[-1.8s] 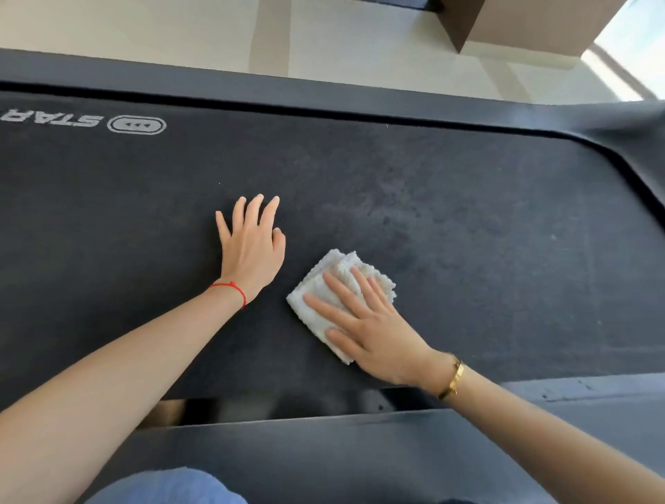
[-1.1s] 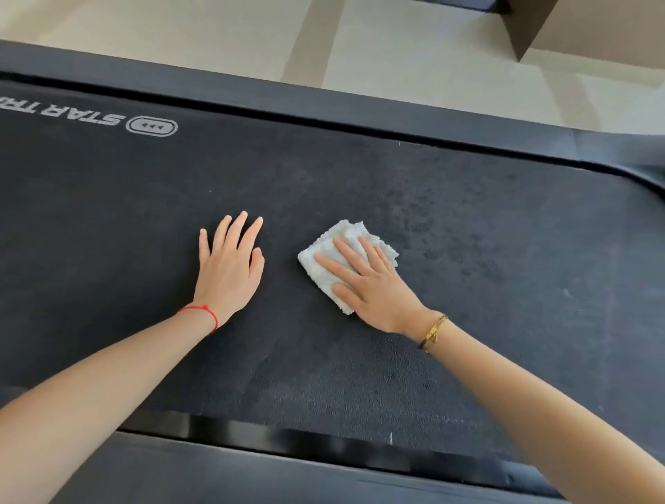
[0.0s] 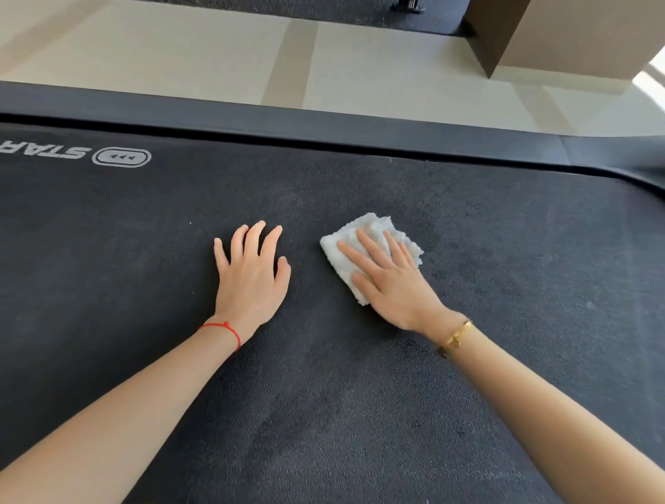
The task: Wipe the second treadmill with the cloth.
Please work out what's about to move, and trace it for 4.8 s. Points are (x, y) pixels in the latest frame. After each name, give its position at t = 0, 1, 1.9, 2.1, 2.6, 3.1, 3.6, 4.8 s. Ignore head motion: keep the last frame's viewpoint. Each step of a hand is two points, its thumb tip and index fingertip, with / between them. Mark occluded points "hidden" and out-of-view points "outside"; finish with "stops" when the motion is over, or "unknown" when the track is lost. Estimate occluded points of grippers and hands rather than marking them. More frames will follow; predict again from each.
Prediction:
white cleaning cloth: (370, 256) (385, 172) (359, 237) (400, 219) (400, 262) (355, 360) (308, 418) (395, 378)
left hand: (278, 259)/(273, 230) (279, 259)/(273, 232) (280, 260)/(273, 231) (279, 260)/(273, 232) (278, 260)/(272, 231) (271, 277)/(270, 246) (265, 289)/(267, 257) (265, 288)/(266, 258)
right hand: (357, 270)/(344, 240) (363, 178)/(363, 159) (345, 250)/(334, 221) (387, 227)/(381, 202) (391, 273)/(380, 243) (346, 391)/(323, 350) (300, 452)/(272, 408) (373, 403)/(357, 357)

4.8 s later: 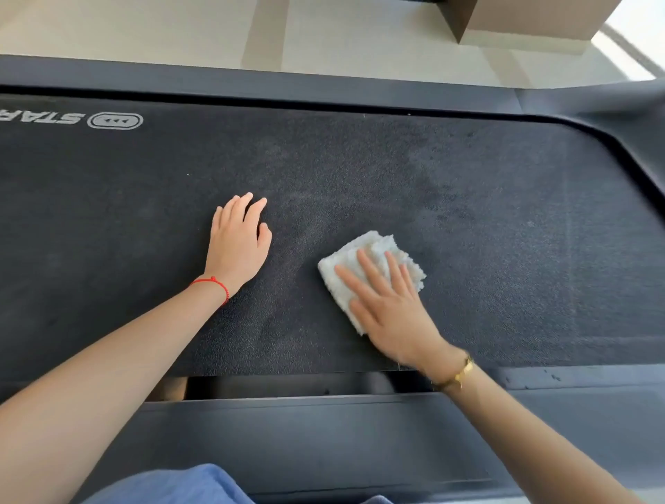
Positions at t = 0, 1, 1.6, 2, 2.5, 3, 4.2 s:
white cleaning cloth: (370, 277) (391, 282) (434, 215) (419, 180) (463, 149) (470, 136) (442, 229)
left hand: (260, 221)/(258, 198) (353, 218)/(346, 190) (371, 209)/(360, 183) stops
right hand: (354, 297)/(340, 266) (387, 303)/(370, 272) (429, 230)/(413, 206) (409, 191)/(395, 170) (448, 155)/(441, 139) (455, 139)/(453, 125) (436, 246)/(417, 223)

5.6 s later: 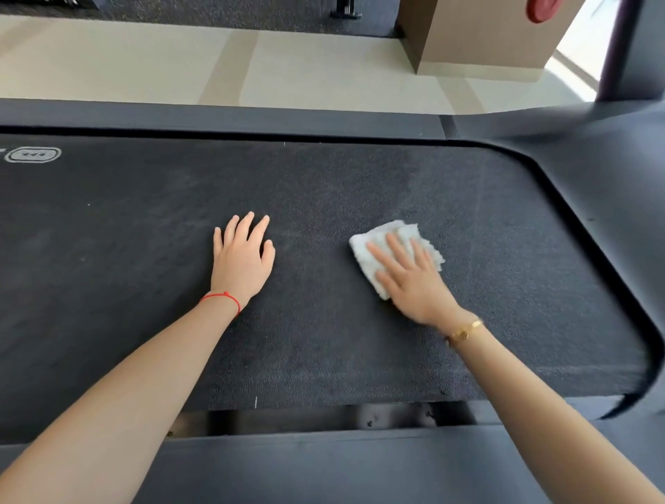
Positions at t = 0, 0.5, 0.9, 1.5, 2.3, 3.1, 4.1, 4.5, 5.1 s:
white cleaning cloth: (395, 256) (379, 279) (364, 307) (379, 297) (429, 229) (432, 168) (418, 199) (396, 253) (371, 325)
left hand: (265, 240)/(262, 215) (265, 242)/(262, 217) (265, 242)/(261, 218) (265, 242)/(261, 218) (316, 236)/(312, 212) (332, 234)/(325, 212) (332, 234)/(324, 212) (330, 234)/(325, 213) (316, 248)/(321, 227)
right hand: (380, 269)/(372, 242) (374, 295)/(360, 265) (353, 329)/(336, 297) (365, 315)/(352, 282) (416, 239)/(411, 215) (413, 171)/(414, 157) (412, 208)/(403, 188) (385, 269)/(376, 241) (360, 351)/(345, 312)

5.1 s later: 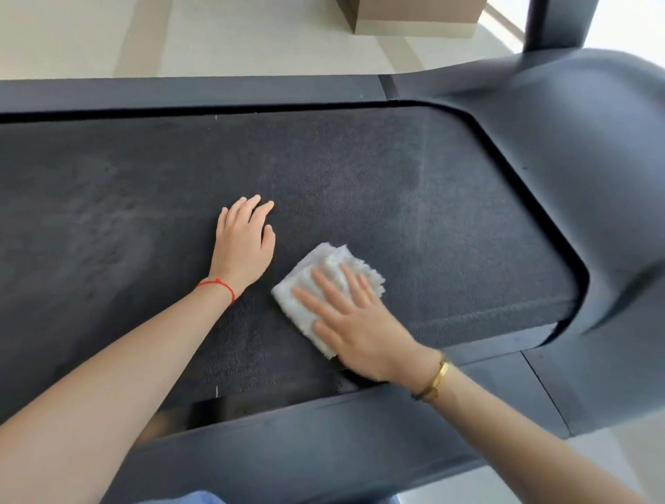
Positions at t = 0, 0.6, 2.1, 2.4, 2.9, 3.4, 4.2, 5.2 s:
white cleaning cloth: (326, 294) (417, 302) (412, 214) (447, 166) (446, 136) (418, 126) (449, 158) (443, 253)
left hand: (264, 224)/(266, 202) (255, 232)/(262, 207) (345, 228)/(336, 201) (345, 229)/(337, 201) (349, 226)/(337, 201) (347, 227)/(335, 203) (348, 228)/(337, 202) (342, 230)/(336, 201)
right hand: (318, 321)/(299, 286) (402, 322)/(394, 283) (408, 229)/(389, 206) (431, 175)/(423, 156) (432, 145)/(426, 130) (410, 133)/(401, 118) (439, 162)/(431, 150) (441, 266)/(426, 237)

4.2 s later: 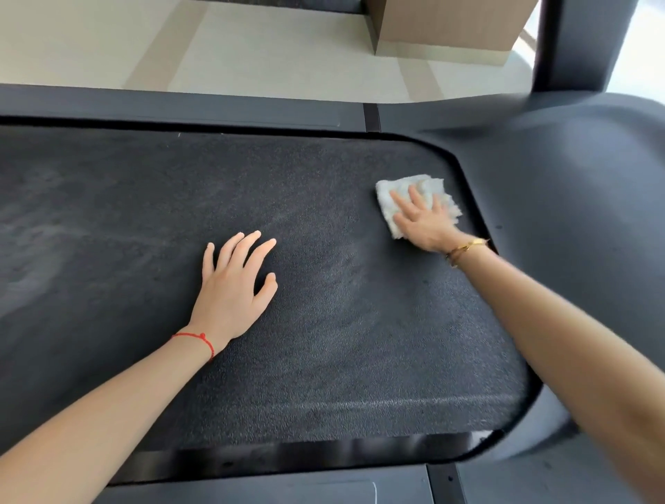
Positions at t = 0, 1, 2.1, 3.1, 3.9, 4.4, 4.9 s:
white cleaning cloth: (416, 205) (366, 321) (417, 392) (425, 250) (383, 221) (352, 192) (394, 164)
left hand: (269, 275)/(269, 243) (266, 275)/(267, 242) (267, 275)/(268, 243) (294, 277)/(290, 243) stops
right hand: (402, 209)/(399, 193) (361, 336)/(350, 299) (391, 411)/(386, 364) (405, 260)/(403, 233) (373, 235)/(363, 210) (338, 204)/(332, 181) (374, 170)/(375, 151)

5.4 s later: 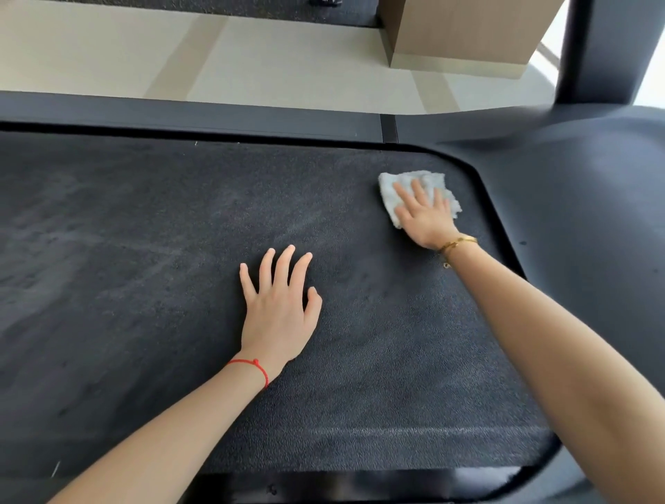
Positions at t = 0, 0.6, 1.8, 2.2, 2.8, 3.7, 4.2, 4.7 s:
white cleaning cloth: (418, 198) (424, 264) (227, 326) (281, 242) (226, 353) (171, 363) (162, 316) (149, 273)
left hand: (310, 289)/(304, 259) (308, 289)/(304, 254) (130, 323)/(136, 280) (87, 301)/(90, 258) (87, 300)/(94, 262) (86, 299)/(91, 260) (88, 300)/(92, 262) (29, 315)/(42, 284)
right hand: (400, 207)/(398, 186) (411, 278)/(404, 247) (217, 353)/(194, 321) (259, 254)/(258, 225) (205, 372)/(206, 326) (156, 386)/(150, 340) (143, 339)/(136, 300) (131, 292)/(124, 258)

